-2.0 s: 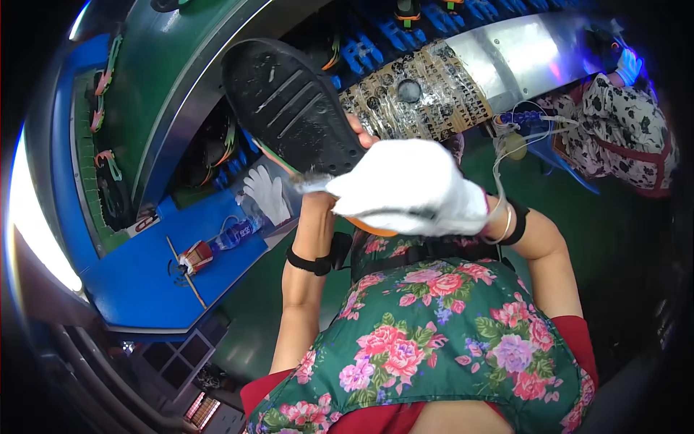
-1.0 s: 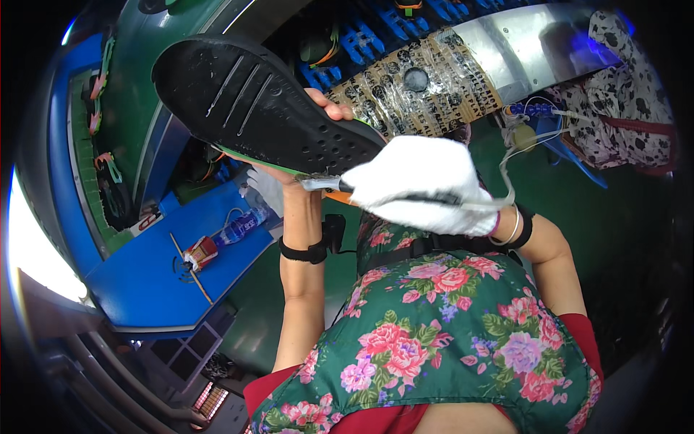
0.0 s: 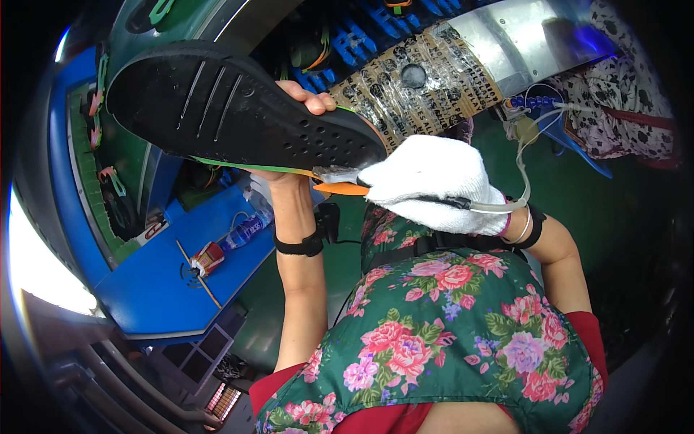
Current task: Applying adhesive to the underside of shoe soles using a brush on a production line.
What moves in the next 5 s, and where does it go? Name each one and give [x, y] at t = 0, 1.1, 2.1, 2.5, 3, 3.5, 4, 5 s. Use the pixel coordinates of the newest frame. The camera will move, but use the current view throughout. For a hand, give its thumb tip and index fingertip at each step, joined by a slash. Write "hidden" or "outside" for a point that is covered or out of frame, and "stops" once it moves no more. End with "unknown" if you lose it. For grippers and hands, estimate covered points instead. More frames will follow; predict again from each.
adhesive brush with feed tube: [371, 182] [383, 175] [399, 198] [390, 205] [399, 153] [420, 142] [417, 94] [376, 96]
black shoe sole with orange and green trim: [244, 117] [269, 96] [325, 87] [365, 94] [354, 102] [370, 117] [374, 96] [347, 88]
left hand: [213, 140]/[288, 91] [208, 139]/[303, 67] [224, 81]/[351, 38] [283, 56]/[371, 54] [302, 80]/[368, 73] [336, 117]/[371, 109] [315, 121]/[378, 86] [311, 117]/[378, 79]
right hand: [391, 196]/[384, 195] [404, 200]/[400, 190] [417, 217]/[400, 213] [413, 223]/[393, 221] [414, 163]/[403, 147] [429, 168]/[416, 150] [440, 131]/[435, 116] [398, 141]/[359, 121]

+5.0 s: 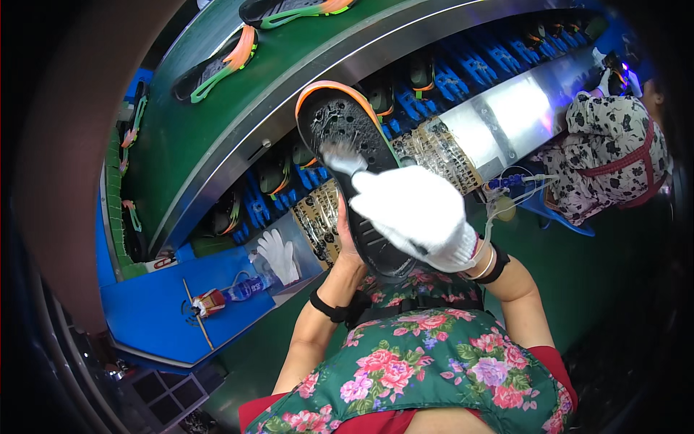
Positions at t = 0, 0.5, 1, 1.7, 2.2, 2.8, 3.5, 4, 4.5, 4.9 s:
adhesive brush with feed tube: [374, 184] [375, 182] [360, 230] [368, 249] [374, 223] [369, 243] [402, 168] [416, 175] [426, 179] [415, 180]
black shoe sole with orange and green trim: [356, 176] [331, 163] [316, 154] [314, 158] [342, 158] [342, 148] [180, 242] hidden hidden hidden
black shoe sole with orange and green trim: hidden hidden hidden hidden hidden hidden hidden hidden [207, 101] [280, 185]
left hand: [327, 195]/[379, 170] [303, 175]/[354, 137] [292, 168]/[343, 127] [272, 166]/[345, 130] [290, 153]/[373, 142] [290, 149]/[354, 135] [152, 256]/[169, 204] [170, 163]/[176, 153] [205, 111]/[206, 114] [284, 198]/[268, 182]
right hand: [386, 215]/[362, 199] [379, 205]/[371, 187] [370, 242]/[352, 231] [382, 261]/[373, 251] [388, 247]/[372, 239] [382, 248]/[376, 241] [416, 169]/[408, 153] [428, 172]/[420, 161] [439, 176]/[427, 166] [431, 175]/[416, 158]

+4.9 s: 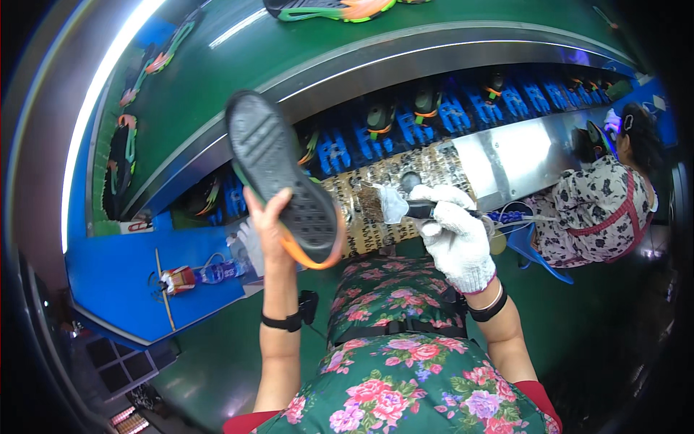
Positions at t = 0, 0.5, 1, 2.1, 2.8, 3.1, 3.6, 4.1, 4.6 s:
adhesive brush with feed tube: [425, 210] [387, 208] [380, 202] [398, 201] [397, 224] [401, 214] [388, 229] [387, 229] [410, 227]
black shoe sole with orange and green trim: [282, 179] [364, 211] [387, 200] [353, 192] [357, 180] [353, 172] [344, 154] [330, 152] [328, 154]
left hand: [284, 195]/[269, 173] [304, 213]/[361, 191] [329, 209]/[397, 189] [329, 198]/[368, 182] [305, 186]/[394, 186] [301, 177]/[393, 182] [289, 174]/[379, 166] [279, 171]/[365, 156] [298, 158]/[365, 151]
right hand: [442, 210]/[432, 189] [401, 231]/[397, 214] [397, 235]/[386, 219] [400, 242]/[394, 223] [404, 252]/[395, 234] [402, 251]/[398, 237] [402, 247]/[399, 234] [401, 244]/[398, 234] [415, 246]/[414, 232]

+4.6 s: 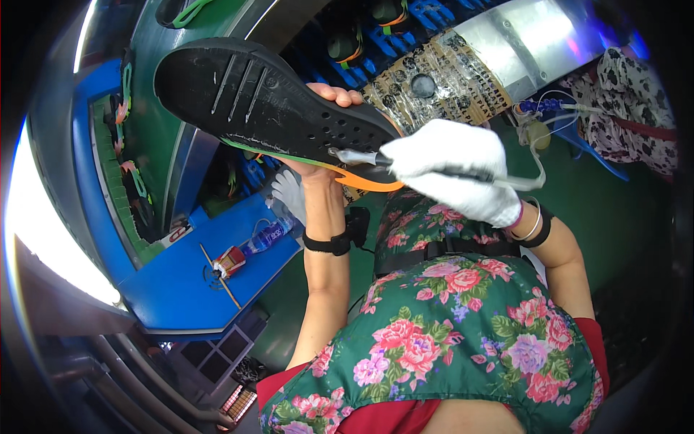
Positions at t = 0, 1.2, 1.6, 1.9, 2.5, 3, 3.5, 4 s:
adhesive brush with feed tube: [393, 162] [396, 178] [383, 180] [400, 173] [424, 179] [417, 202] [418, 190] [449, 116]
black shoe sole with orange and green trim: [276, 114] [277, 97] [289, 93] [296, 85] [314, 85] [354, 99] [394, 98] [390, 96]
left hand: [250, 132]/[315, 91] [231, 134]/[319, 83] [247, 119]/[328, 76] [245, 119]/[335, 73] [259, 106]/[358, 76] [268, 85]/[385, 72] [327, 62]/[410, 78] [384, 101]/[414, 95]
right hand: [407, 181]/[397, 168] [413, 195]/[403, 185] [397, 206]/[387, 197] [411, 190]/[405, 177] [431, 191]/[422, 176] [429, 223]/[414, 217] [430, 210]/[419, 205] [449, 134]/[438, 119]

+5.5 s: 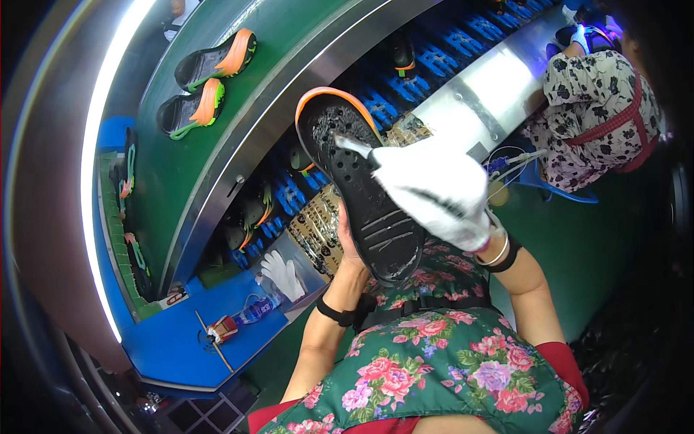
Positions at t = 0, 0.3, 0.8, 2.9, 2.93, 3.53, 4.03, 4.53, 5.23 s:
adhesive brush with feed tube: [380, 159] [385, 160] [364, 211] [361, 254] [365, 261] [360, 135] [383, 190] [405, 175] [398, 180]
black shoe sole with orange and green trim: [358, 187] [350, 173] [333, 147] [345, 175] [346, 174] [355, 193] [157, 269] hidden hidden
black shoe sole with orange and green trim: [191, 110] [191, 110] [191, 110] [191, 110] [191, 110] [191, 110] [191, 110] [202, 126] [270, 205]
left hand: [329, 202]/[370, 176] [320, 191]/[359, 163] [309, 168]/[374, 134] [284, 177]/[341, 158] [291, 174]/[341, 159] [328, 206]/[377, 190] [139, 279]/[148, 231] [221, 110]/[188, 112] [292, 213]/[285, 193]
right hand: [393, 198]/[380, 179] [395, 195]/[390, 179] [387, 220]/[371, 210] [382, 275]/[364, 276] [383, 276]/[363, 282] [375, 158]/[357, 145] [399, 193]/[388, 179] [417, 173]/[407, 162] [414, 178]/[400, 162]

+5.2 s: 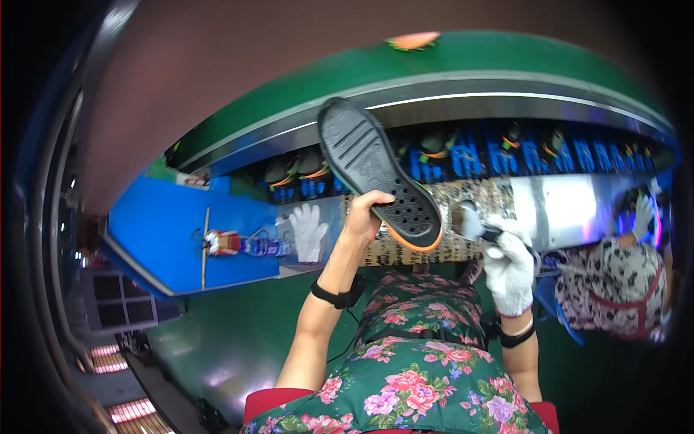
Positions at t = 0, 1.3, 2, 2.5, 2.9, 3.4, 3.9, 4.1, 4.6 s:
adhesive brush with feed tube: [490, 233] [463, 237] [446, 249] [457, 236] [440, 259] [457, 247] [451, 255] [442, 258] [455, 259]
black shoe sole with orange and green trim: [376, 176] [456, 228] [454, 209] [448, 204] [457, 200] [463, 199] [445, 185] [453, 185] [466, 193]
left hand: [385, 195]/[386, 174] [399, 206]/[457, 211] [403, 202]/[454, 215] [384, 194]/[451, 212] [390, 189]/[457, 212] [392, 178]/[451, 191] [351, 166]/[436, 177] [351, 166]/[436, 177] [376, 170]/[436, 174]
right hand: [502, 240]/[500, 222] [463, 264]/[465, 248] [444, 271]/[445, 254] [446, 267]/[444, 252] [444, 278]/[443, 262] [446, 278]/[448, 264] [453, 274]/[456, 261] [444, 279]/[444, 270] [455, 277]/[456, 269]

